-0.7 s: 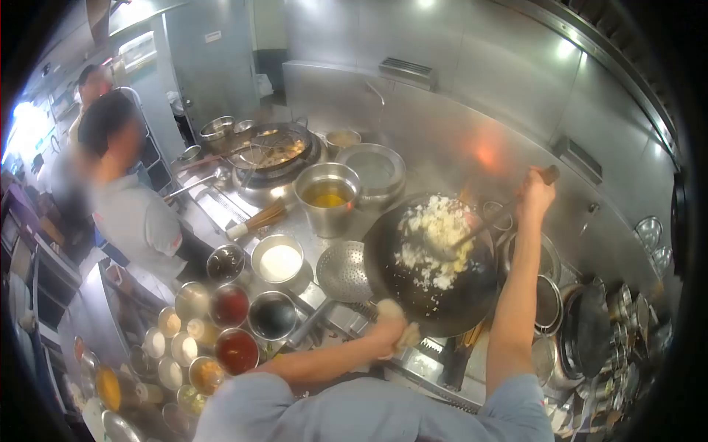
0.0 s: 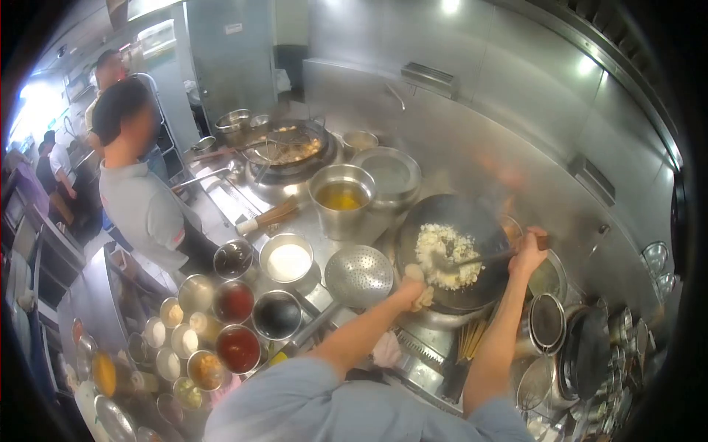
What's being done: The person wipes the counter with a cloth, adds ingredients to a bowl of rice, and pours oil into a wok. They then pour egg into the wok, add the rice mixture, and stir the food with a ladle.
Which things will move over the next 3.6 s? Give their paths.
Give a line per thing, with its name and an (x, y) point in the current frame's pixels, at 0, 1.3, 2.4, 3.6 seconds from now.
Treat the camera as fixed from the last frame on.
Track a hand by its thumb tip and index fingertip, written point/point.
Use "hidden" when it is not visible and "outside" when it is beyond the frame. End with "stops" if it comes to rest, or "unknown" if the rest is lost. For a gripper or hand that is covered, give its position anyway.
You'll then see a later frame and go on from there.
large black wok: (454, 253) (452, 275) (460, 255) (457, 263)
long-handled metal ladle: (471, 261) (500, 242) (507, 244) (482, 255)
beige cloth: (419, 285) (403, 335) (421, 288) (419, 303)
left hand: (427, 286)/(425, 287) (412, 323)/(412, 331) (430, 284)/(429, 288) (426, 301)/(428, 307)
right hand: (529, 228)/(531, 227) (558, 196)/(559, 196) (534, 200)/(533, 199) (529, 201)/(531, 201)

